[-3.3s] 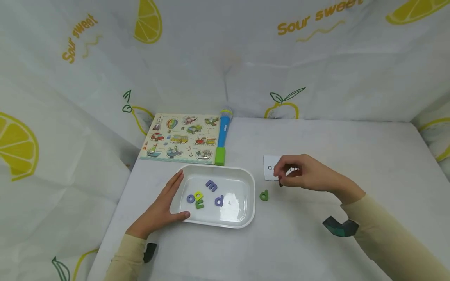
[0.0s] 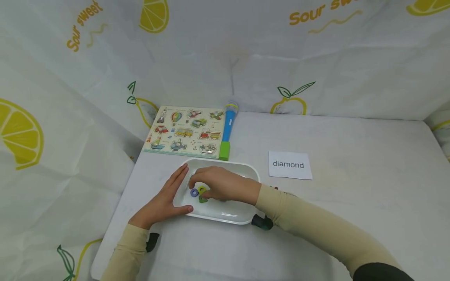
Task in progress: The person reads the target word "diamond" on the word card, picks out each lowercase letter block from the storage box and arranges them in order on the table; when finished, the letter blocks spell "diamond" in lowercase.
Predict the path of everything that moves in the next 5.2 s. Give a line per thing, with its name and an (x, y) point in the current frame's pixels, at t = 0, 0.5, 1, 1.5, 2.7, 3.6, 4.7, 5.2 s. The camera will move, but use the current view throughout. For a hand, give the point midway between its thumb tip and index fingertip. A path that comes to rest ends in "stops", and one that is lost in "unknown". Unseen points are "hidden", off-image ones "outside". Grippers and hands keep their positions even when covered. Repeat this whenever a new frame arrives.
yellow letter a block: (202, 190) (202, 190) (200, 190) (199, 191) (287, 173) (287, 194) stops
right hand: (201, 196) (201, 198) (201, 196) (200, 196) (292, 175) (296, 193) (288, 192) (256, 184)

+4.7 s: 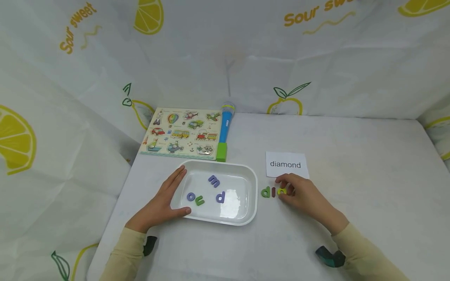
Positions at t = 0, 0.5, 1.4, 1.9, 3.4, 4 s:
purple letter m block: (214, 181) (214, 181) (214, 182) (213, 184) (295, 190) (293, 190)
right hand: (285, 191) (254, 184) (215, 185) (215, 187) (298, 188) (296, 191)

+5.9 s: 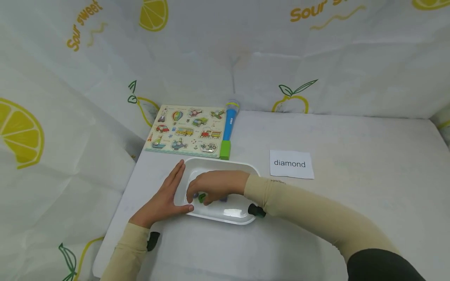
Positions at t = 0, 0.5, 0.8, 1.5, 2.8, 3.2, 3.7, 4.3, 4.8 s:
purple letter o block: (195, 195) (194, 196) (195, 198) (219, 178) (311, 193) stops
right hand: (202, 206) (197, 205) (197, 205) (219, 189) (313, 196) (308, 195) (248, 203) (211, 202) (209, 200)

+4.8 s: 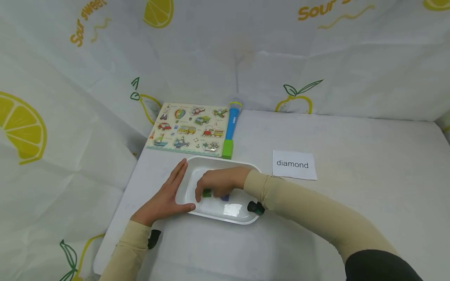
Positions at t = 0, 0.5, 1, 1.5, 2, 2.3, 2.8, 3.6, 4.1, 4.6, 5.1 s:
green letter n block: (207, 193) (207, 197) (213, 186) (290, 173) (326, 193) (324, 196) stops
purple letter d block: (225, 197) (225, 197) (225, 197) (225, 197) (225, 197) (225, 197) (225, 197) (225, 197) (224, 196) (223, 197) (239, 195)
right hand: (211, 199) (209, 201) (214, 193) (295, 178) (331, 192) (329, 193) (326, 196) (245, 198) (226, 199) (226, 199) (241, 199)

